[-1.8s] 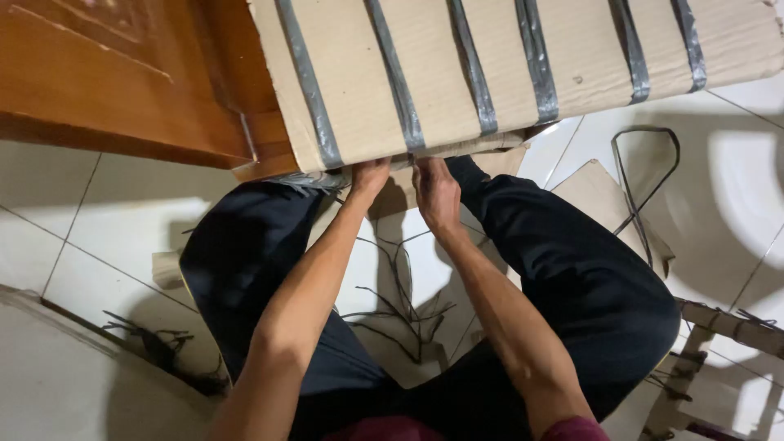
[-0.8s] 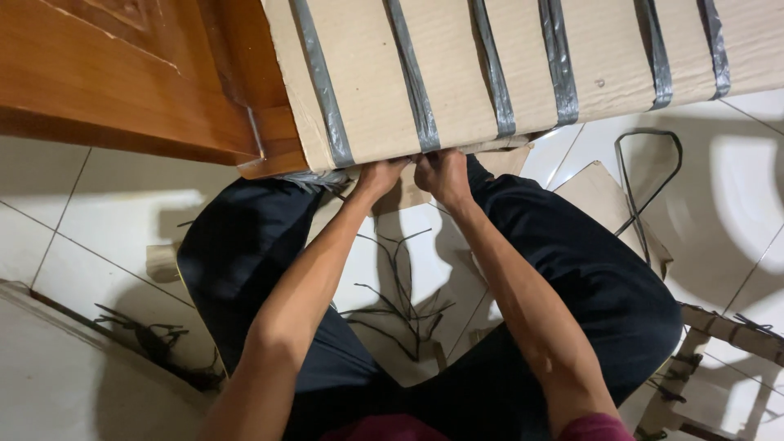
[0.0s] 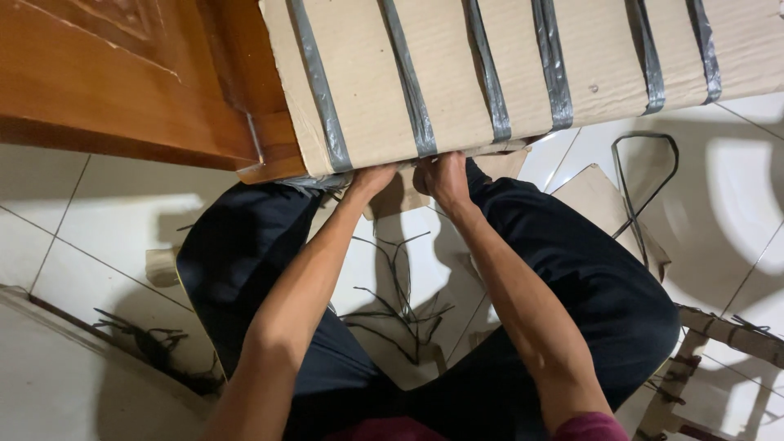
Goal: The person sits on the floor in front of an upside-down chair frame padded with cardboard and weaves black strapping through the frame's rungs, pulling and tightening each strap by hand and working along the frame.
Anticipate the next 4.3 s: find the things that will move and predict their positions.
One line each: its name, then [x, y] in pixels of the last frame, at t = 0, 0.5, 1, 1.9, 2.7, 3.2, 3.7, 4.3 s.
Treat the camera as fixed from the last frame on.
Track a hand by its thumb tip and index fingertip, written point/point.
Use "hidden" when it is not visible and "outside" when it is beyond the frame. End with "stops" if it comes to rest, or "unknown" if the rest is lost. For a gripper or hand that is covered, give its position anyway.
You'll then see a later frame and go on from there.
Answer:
left hand: [403, 154]/[398, 135] [395, 149]/[391, 138] [401, 148]/[398, 139] [410, 151]/[406, 139] [403, 152]/[399, 137] [398, 147]/[396, 136] [412, 155]/[412, 148] [410, 149]/[406, 130]

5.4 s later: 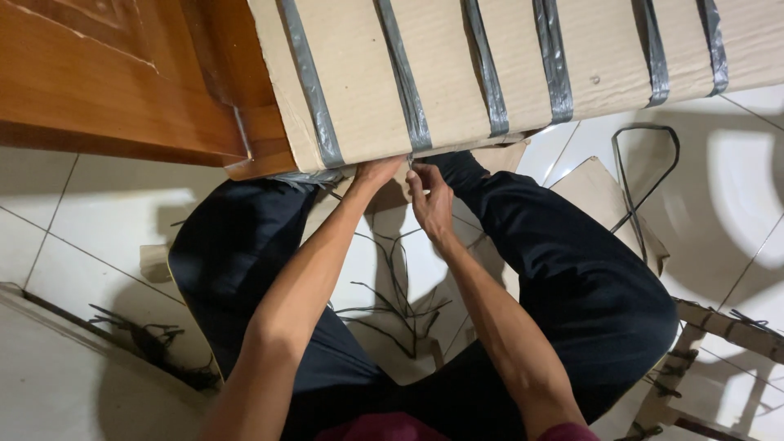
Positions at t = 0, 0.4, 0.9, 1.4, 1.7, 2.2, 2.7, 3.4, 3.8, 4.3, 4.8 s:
short gray tie strap: [410, 162] [409, 162] [405, 162] hidden hidden hidden [408, 184] stops
thin dark tie strap: [397, 238] [397, 238] [397, 238] [397, 238] [397, 238] [397, 238] [397, 238] [397, 238] [409, 240] [406, 233] [414, 233]
left hand: [409, 146]/[402, 129] [403, 149]/[399, 142] [407, 156]/[395, 143] [403, 162]/[397, 149] [405, 159]/[397, 143] [407, 159]/[398, 143] [378, 219]/[372, 208] [394, 238]/[391, 230] [410, 249]/[418, 233] [418, 245]/[416, 224] [425, 246]/[417, 226]
right hand: [412, 171]/[414, 167] [411, 164]/[415, 169] [412, 171]/[413, 162] [413, 164]/[411, 156] [417, 161]/[420, 156] [418, 158]/[424, 154] [428, 236]/[437, 232] [418, 267]/[421, 256] [428, 256]/[425, 248] [451, 243]/[448, 238] [461, 240]/[460, 241]

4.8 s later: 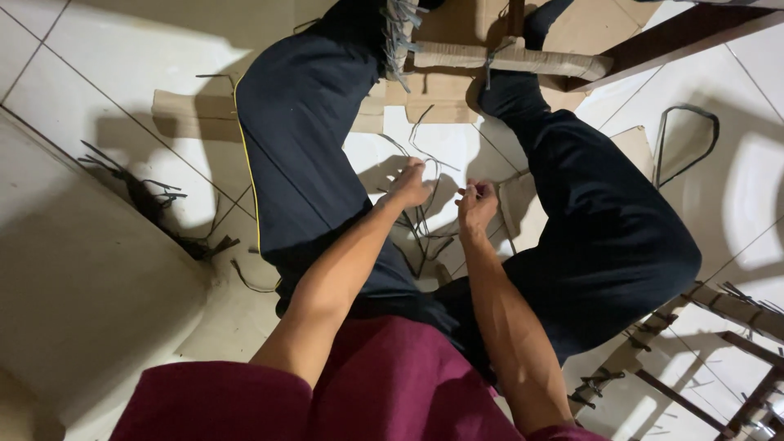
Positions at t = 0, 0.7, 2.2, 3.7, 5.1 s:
thin dark tie strap: [434, 160] [425, 176] [424, 97] [434, 85] hidden
left hand: [428, 188]/[424, 168] [420, 164]/[429, 153] [418, 70]/[415, 53] [423, 78]/[421, 63] [413, 72]/[410, 62]
right hand: [471, 181]/[468, 184] [425, 180]/[416, 184] [434, 85]/[433, 93] [429, 111]/[438, 88] [431, 69]/[432, 65]

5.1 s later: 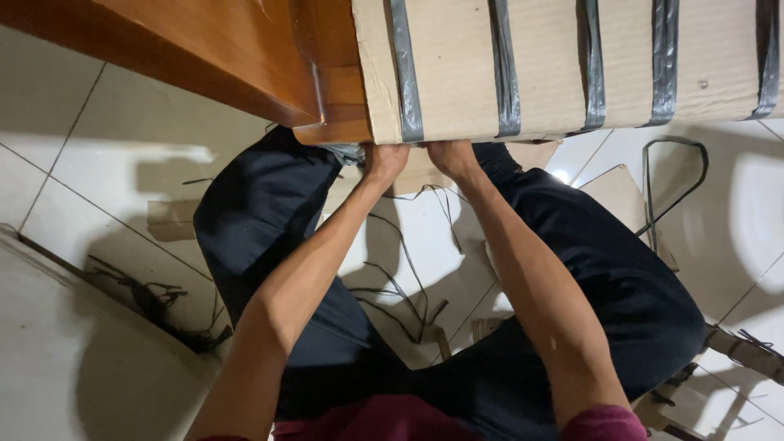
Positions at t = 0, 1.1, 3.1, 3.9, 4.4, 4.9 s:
left hand: [406, 133]/[402, 123] [417, 119]/[407, 94] [419, 145]/[413, 135] [417, 161]/[419, 164] [409, 161]/[408, 161] [415, 146]/[406, 143]
right hand: [422, 134]/[423, 129] [429, 138]/[429, 127] [428, 198]/[428, 201] [431, 135]/[434, 128] [435, 136]/[431, 131] [426, 148]/[422, 130]

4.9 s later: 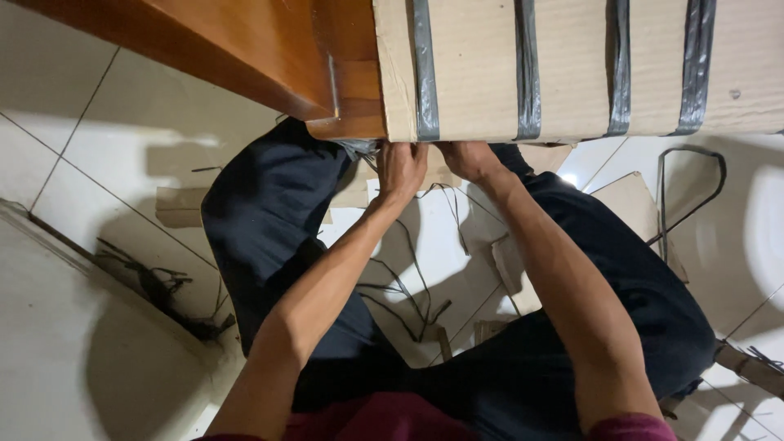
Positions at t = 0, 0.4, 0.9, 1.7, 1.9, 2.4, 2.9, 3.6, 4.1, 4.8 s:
thin dark tie strap: [425, 148] [426, 149] [428, 150] [432, 156] [436, 159] [446, 147] [457, 134] stops
left hand: [426, 138]/[417, 135] [418, 149]/[420, 146] [414, 137]/[412, 137] [422, 133]/[421, 125] [415, 135]/[415, 124] [417, 133]/[413, 117] [426, 150]/[426, 137] [398, 183]/[391, 176] [404, 193]/[401, 183] [421, 213]/[406, 200]
right hand: [437, 141]/[432, 123] [441, 135]/[434, 133] [435, 138]/[432, 128] [444, 151]/[431, 134] [439, 142]/[437, 133] [439, 142]/[435, 126] [450, 176]/[460, 162] [422, 256]/[430, 237] [452, 223]/[459, 205] [409, 250]/[418, 227]

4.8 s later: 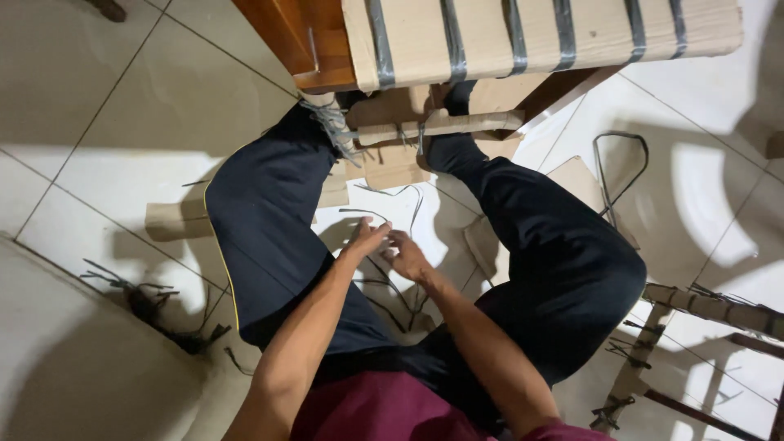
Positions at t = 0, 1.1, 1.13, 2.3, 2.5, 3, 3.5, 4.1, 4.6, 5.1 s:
thin bent dark tie strap: [415, 187] [415, 187] [415, 187] [406, 222] [408, 212] [395, 192] [370, 184] [369, 163] [365, 155] hidden
left hand: [387, 224]/[373, 217] [378, 248]/[379, 249] [378, 248]/[379, 248] [399, 221]/[399, 220] [390, 211]/[391, 211] [388, 135]/[394, 115] [375, 134]/[362, 117] [358, 153]/[366, 142] [357, 165]/[363, 155] [374, 153]/[377, 136]
right hand: [381, 253]/[386, 233] [528, 154]/[532, 153] [525, 158]/[529, 157] [409, 219]/[408, 230] [425, 211]/[423, 219] [409, 185]/[405, 187] [372, 157]/[370, 161] [377, 172]/[373, 170] [373, 128]/[374, 116] [400, 127]/[403, 115]

